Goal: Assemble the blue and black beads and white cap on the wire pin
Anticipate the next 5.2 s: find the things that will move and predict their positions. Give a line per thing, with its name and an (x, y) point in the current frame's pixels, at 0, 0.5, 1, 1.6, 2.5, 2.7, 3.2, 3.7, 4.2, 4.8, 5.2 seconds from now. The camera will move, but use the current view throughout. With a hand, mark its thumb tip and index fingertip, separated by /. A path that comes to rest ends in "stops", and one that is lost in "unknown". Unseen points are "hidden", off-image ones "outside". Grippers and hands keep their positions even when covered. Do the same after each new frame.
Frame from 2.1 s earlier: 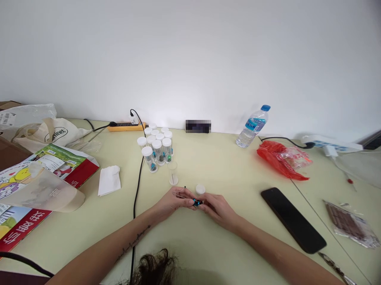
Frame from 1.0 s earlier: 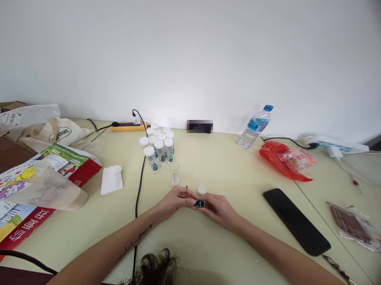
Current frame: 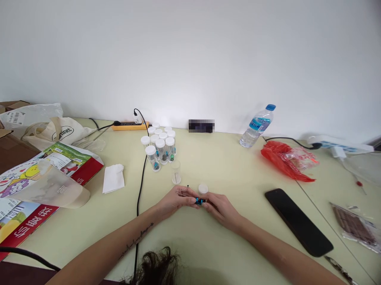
right hand: (233, 208)/(228, 207) (231, 211)/(228, 205) stops

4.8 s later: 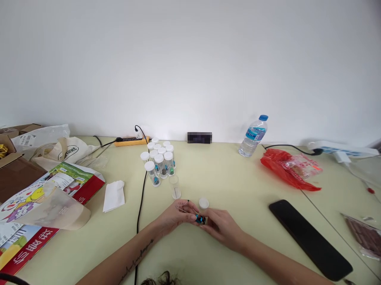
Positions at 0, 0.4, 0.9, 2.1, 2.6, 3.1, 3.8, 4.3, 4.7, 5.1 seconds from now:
left hand: (225, 223)/(226, 217) (225, 224)/(226, 220) (225, 223)/(226, 219) (225, 230)/(225, 224) (224, 230)/(224, 224) stops

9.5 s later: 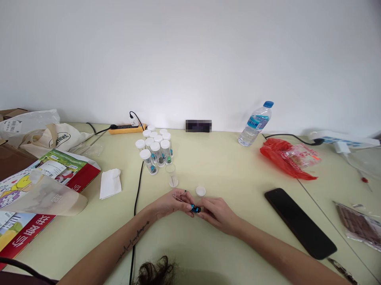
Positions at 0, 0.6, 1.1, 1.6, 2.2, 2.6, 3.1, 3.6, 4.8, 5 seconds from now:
right hand: (227, 218)/(227, 217) (227, 220)/(225, 215) (228, 217)/(225, 216) (226, 224)/(225, 216) (227, 217)/(228, 213) (228, 213)/(227, 209) (229, 210)/(227, 210) (229, 210)/(226, 207) (228, 213)/(224, 209) (227, 213)/(224, 209)

